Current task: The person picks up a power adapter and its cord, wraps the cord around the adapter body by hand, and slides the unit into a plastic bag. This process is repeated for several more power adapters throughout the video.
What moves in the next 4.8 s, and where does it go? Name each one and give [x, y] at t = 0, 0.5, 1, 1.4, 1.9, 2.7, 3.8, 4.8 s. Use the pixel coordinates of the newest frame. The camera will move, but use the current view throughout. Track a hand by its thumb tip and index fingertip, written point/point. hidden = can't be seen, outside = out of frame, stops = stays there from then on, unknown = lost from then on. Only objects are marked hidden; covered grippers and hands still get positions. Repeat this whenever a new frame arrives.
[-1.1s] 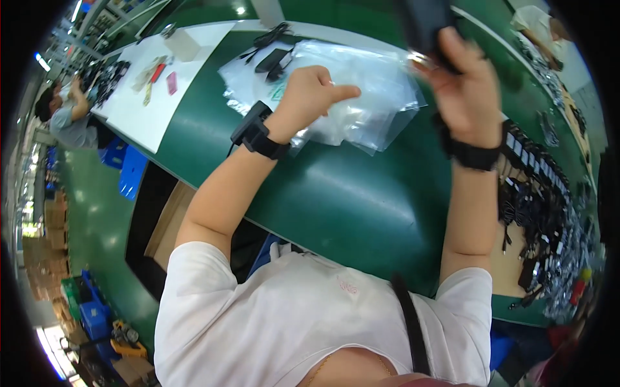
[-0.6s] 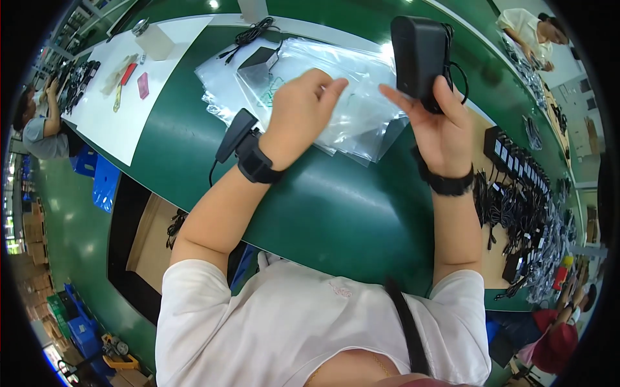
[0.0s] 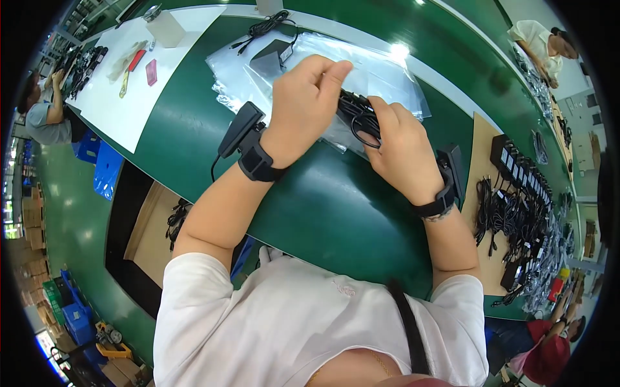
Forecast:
black power adapter with cord: [355, 112] [360, 49] [359, 45] [351, 62] [369, 50] [335, 68] [305, 54] [342, 95]
clear plastic bag: [329, 97] [347, 33] [367, 33] [365, 67] [381, 66] [362, 91] [364, 37] [362, 75]
left hand: [349, 69]/[340, 77] [402, 101]/[390, 97] [412, 111]/[403, 102] [319, 24]/[343, 40] [358, 76]/[351, 70] [354, 77]/[355, 68] [330, 68]/[323, 44] [335, 66]/[331, 74]
right hand: [368, 133]/[371, 99] [380, 85]/[407, 47] [376, 71]/[386, 37] [359, 79]/[372, 47] [380, 72]/[401, 42] [348, 100]/[362, 61] [399, 68]/[361, 55] [390, 69]/[363, 62]

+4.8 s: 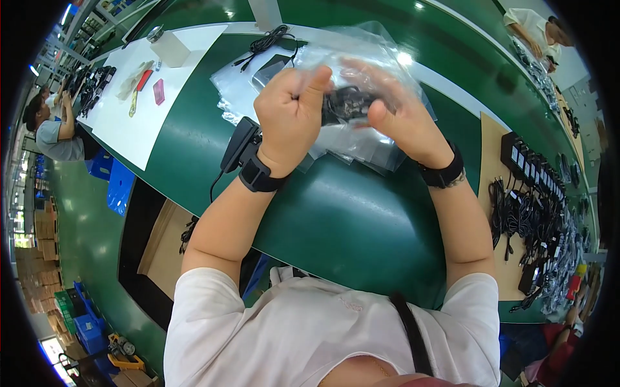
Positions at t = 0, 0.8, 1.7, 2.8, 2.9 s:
black power adapter with cord: [339, 104] [340, 98] [453, 50] [520, 81] [520, 81]
clear plastic bag: [356, 82] [348, 98] [453, 50] [520, 81] [520, 81]
black power adapter with cord: hidden hidden hidden [453, 4] outside
left hand: [329, 76]/[326, 84] [312, 66]/[315, 84] [291, 64]/[282, 60] outside outside
right hand: [383, 73]/[358, 69] [370, 87]/[355, 66] [463, 49]/[466, 42] [444, 92]/[468, 23] [432, 101]/[447, 24]

